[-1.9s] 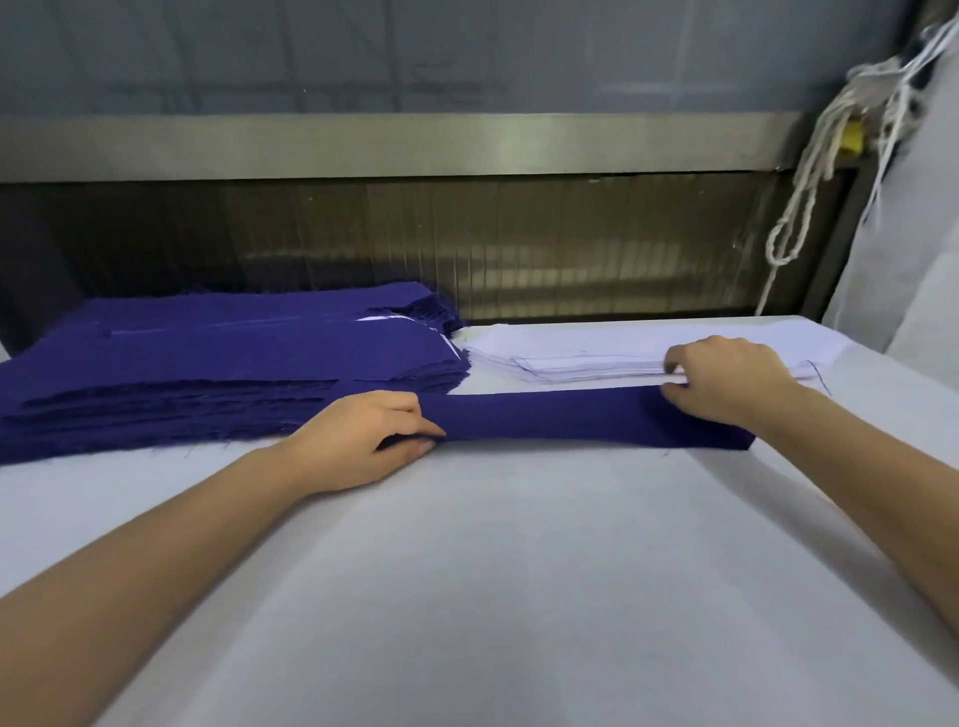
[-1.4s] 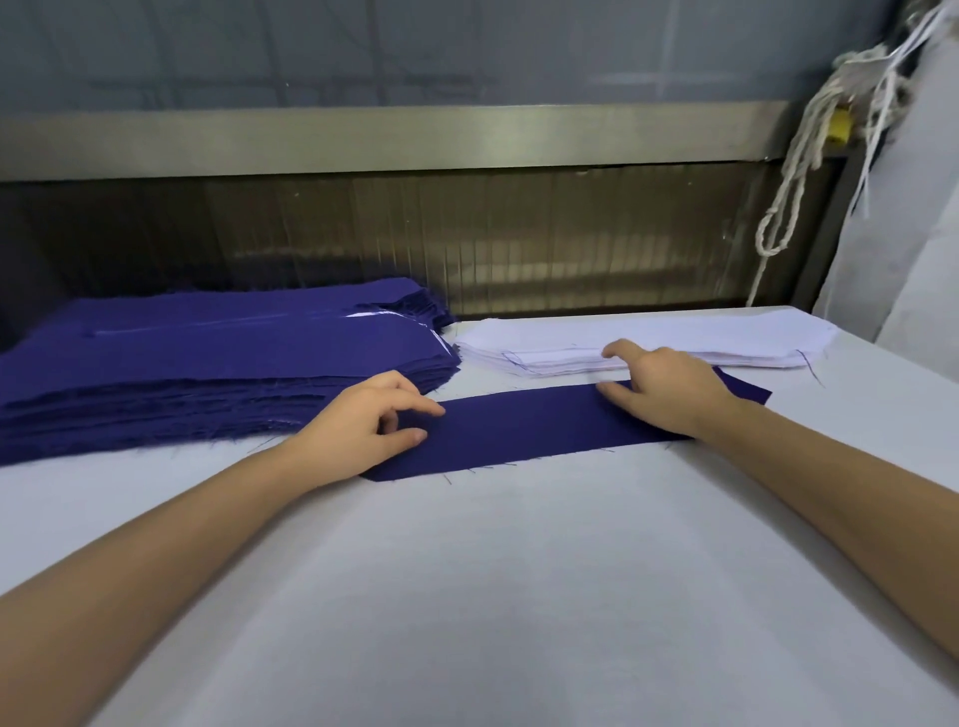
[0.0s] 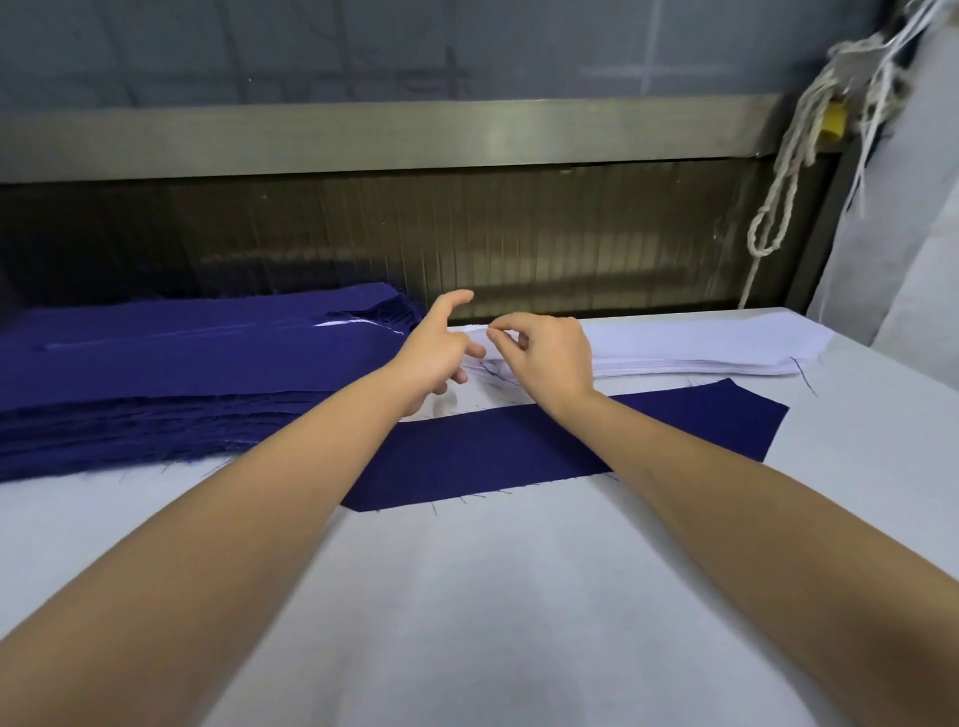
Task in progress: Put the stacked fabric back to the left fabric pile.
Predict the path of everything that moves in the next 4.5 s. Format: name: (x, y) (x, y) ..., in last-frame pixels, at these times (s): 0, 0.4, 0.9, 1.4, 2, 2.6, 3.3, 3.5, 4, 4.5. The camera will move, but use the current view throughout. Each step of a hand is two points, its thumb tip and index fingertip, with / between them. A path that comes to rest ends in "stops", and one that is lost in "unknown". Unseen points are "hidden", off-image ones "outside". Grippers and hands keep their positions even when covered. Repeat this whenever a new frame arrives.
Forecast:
white fabric piece: (644, 337) (626, 340) (573, 336) (512, 352) (514, 422) (511, 436) (515, 440) (522, 438) stops
left hand: (465, 342)/(471, 297) (441, 295)/(458, 313) (386, 307)/(384, 286) (338, 334)/(342, 303) (343, 421)/(353, 409) (320, 446)/(337, 428) (327, 448)/(343, 424) stops
right hand: (493, 324)/(489, 325) (502, 309)/(501, 302) (534, 328)/(536, 334) (587, 333)/(581, 329) (692, 375)/(675, 358) (706, 404)/(677, 385) (712, 411)/(690, 403) (713, 412)/(693, 397) (724, 411)/(695, 394) (733, 408)/(701, 386)

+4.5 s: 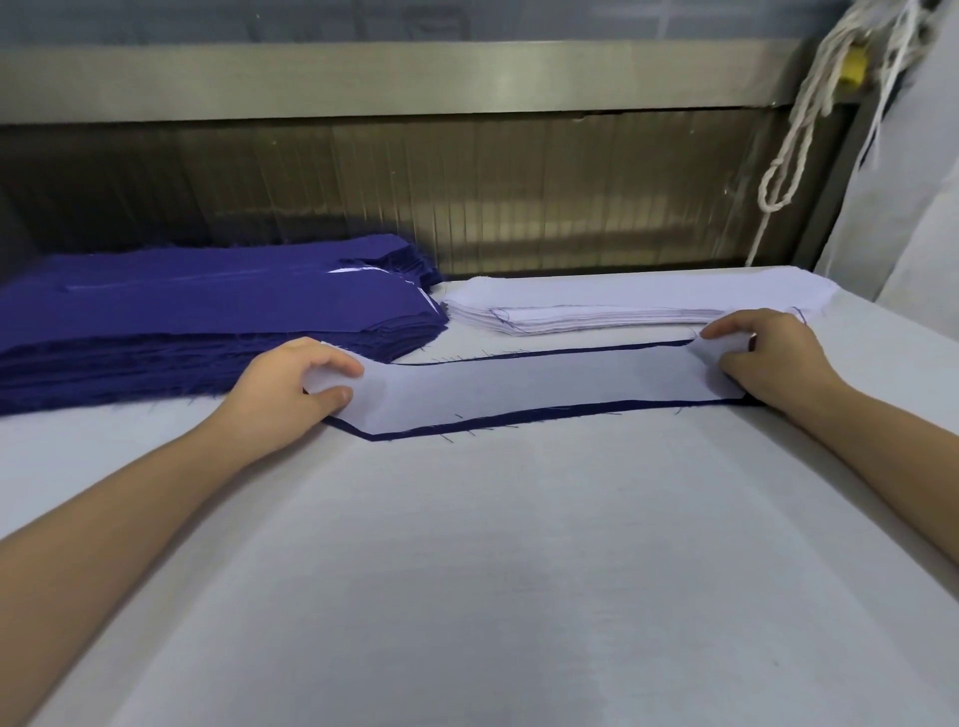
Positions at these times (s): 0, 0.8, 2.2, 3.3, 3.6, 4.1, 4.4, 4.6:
white fabric piece: (637, 291) (637, 291) (642, 291) (519, 320) (509, 343) (518, 376) stops
left hand: (345, 383)/(362, 364) (341, 383)/(358, 377) (467, 270)/(480, 275) (361, 324)/(367, 288) (335, 330)/(343, 312) (329, 372)/(338, 350) (323, 369)/(338, 356) (326, 361)/(337, 354)
right hand: (736, 353)/(706, 333) (707, 343)/(687, 342) (530, 270)/(517, 265) (667, 301)/(650, 298) (670, 320)/(655, 315) (716, 327)/(674, 332) (688, 325)/(678, 339) (697, 345)/(673, 335)

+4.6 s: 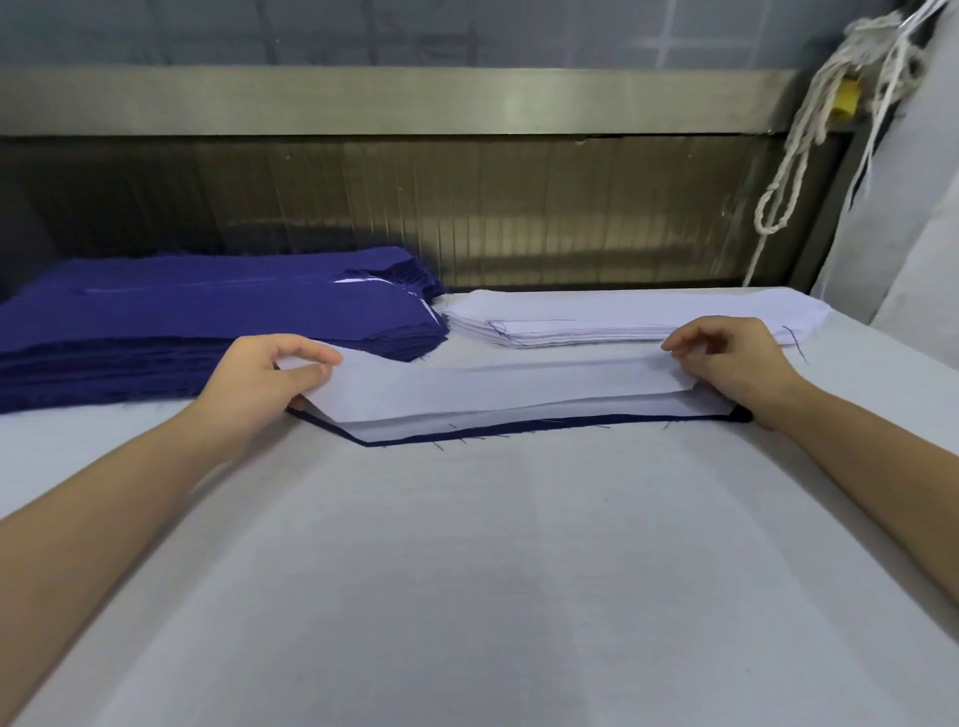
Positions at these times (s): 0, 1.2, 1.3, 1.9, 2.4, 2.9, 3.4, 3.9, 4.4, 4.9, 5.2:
white fabric piece: (509, 385) (525, 395) (525, 395) (524, 396) (527, 395) (529, 396) (510, 405) stops
left hand: (328, 367)/(339, 361) (337, 382)/(354, 380) (340, 384)/(356, 382) (344, 396)/(359, 382) (347, 397)/(361, 378) (348, 397)/(356, 383) (338, 361)/(354, 346) (320, 285)/(319, 270) (332, 276)/(328, 267) (327, 270)/(331, 262) (329, 270)/(328, 255)
right hand: (690, 362)/(666, 351) (715, 357)/(680, 361) (716, 357)/(681, 362) (714, 365)/(680, 371) (714, 364)/(683, 371) (699, 360)/(681, 365) (564, 338)/(547, 340) (399, 270)/(378, 251) (380, 257)/(371, 254) (357, 252)/(360, 254) (358, 218)/(357, 223)

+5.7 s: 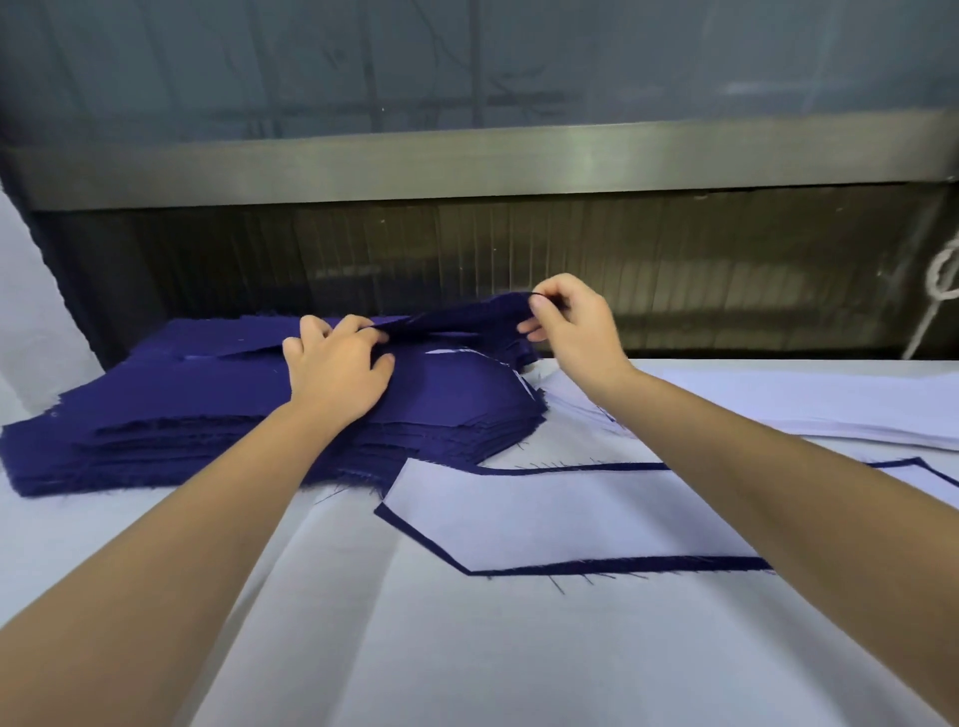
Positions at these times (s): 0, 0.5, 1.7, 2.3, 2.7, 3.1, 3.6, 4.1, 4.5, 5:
dark blue fabric piece: (367, 328) (495, 396) (680, 501) (679, 515) (681, 533) (682, 532) (688, 536) (692, 535) (690, 532) (679, 526)
left hand: (388, 345)/(383, 326) (438, 393)/(457, 396) (465, 468)/(487, 460) (445, 490)/(474, 490) (441, 524)/(480, 526) (427, 536)/(476, 535) (433, 535)/(475, 540) (483, 550)/(498, 524) (488, 537)/(500, 513) (477, 529)/(499, 468)
right hand: (539, 301)/(532, 306) (718, 354)/(704, 384) (946, 476)/(878, 466) outside/(889, 456) (940, 482)/(879, 472) (935, 479)/(883, 469) (947, 483)/(899, 475) outside/(917, 460) (946, 474)/(915, 461) (874, 465)/(886, 459)

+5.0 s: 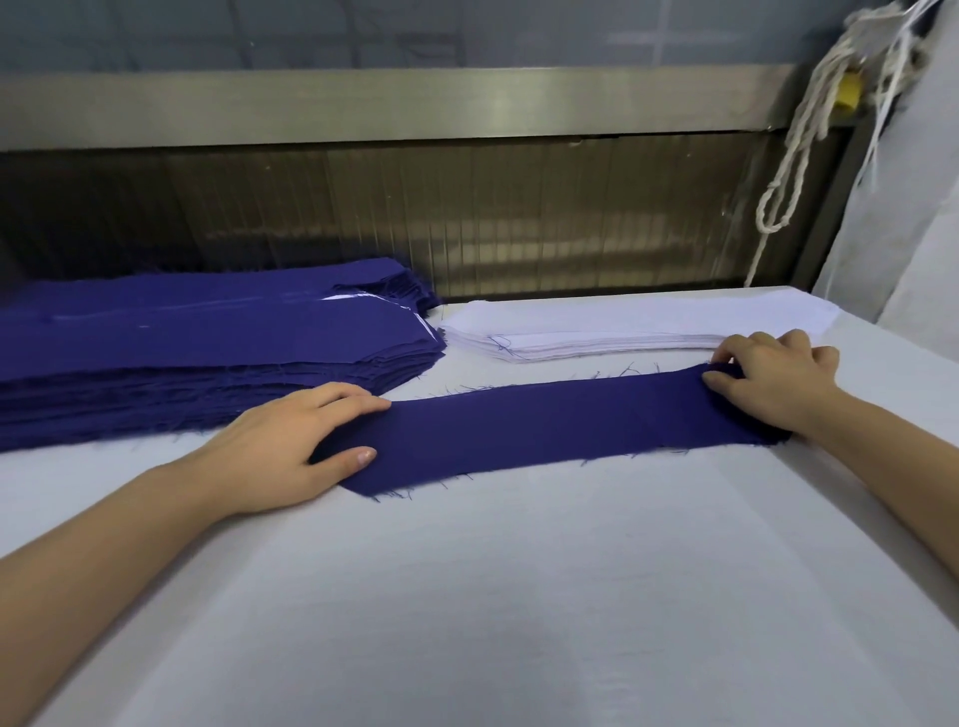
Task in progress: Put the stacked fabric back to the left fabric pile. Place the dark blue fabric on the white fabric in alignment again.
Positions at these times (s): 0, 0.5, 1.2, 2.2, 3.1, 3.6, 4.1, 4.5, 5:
dark blue fabric piece: (547, 423) (515, 415) (305, 337) (174, 321) (195, 336) stops
dark blue fabric piece: (217, 288) (217, 288) (217, 288) (217, 288) (144, 282) (220, 267) (339, 319) (409, 373) (466, 389)
left hand: (374, 445)/(396, 394) (348, 420)/(346, 402) (134, 303)/(126, 297) (17, 317)/(26, 301) (284, 279)/(267, 265) (228, 266)/(232, 259) (341, 334)/(330, 330) (415, 409)/(394, 407) (402, 381)/(418, 353)
right hand: (706, 366)/(717, 362) (698, 342)/(706, 342) (521, 298)/(518, 288) (399, 283)/(381, 260) (361, 248)/(365, 251) (390, 242)/(389, 244) (557, 339)/(551, 348) (587, 344)/(621, 366) (681, 362)/(672, 369)

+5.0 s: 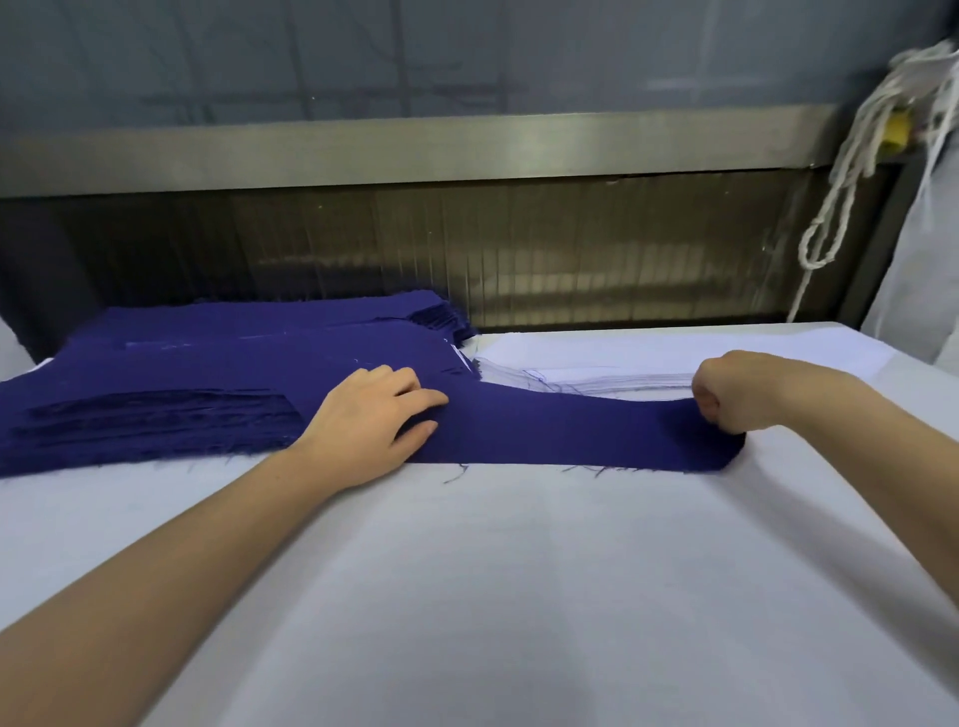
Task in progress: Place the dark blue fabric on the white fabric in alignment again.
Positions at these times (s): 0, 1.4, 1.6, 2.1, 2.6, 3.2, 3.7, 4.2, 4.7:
dark blue fabric piece: (502, 424) (545, 451) (566, 460) stops
white fabric piece: (674, 354) (674, 354) (674, 354) (680, 354) (679, 355) (569, 361) (541, 428) (537, 440) (539, 442)
left hand: (439, 413)/(454, 386) (486, 445)/(500, 413) (497, 445)/(506, 412) (506, 431)/(515, 408) (494, 306)/(492, 306) (435, 358)/(447, 337) (384, 410)/(398, 387) (371, 430)/(379, 409) (359, 425)/(377, 412)
right hand: (721, 402)/(711, 408) (561, 358)/(552, 334) (546, 351)/(545, 360) (542, 341)/(548, 349) (529, 324)/(526, 328) (627, 366)/(605, 341) (693, 398)/(661, 381) (754, 408)/(720, 388) (761, 387)/(717, 388)

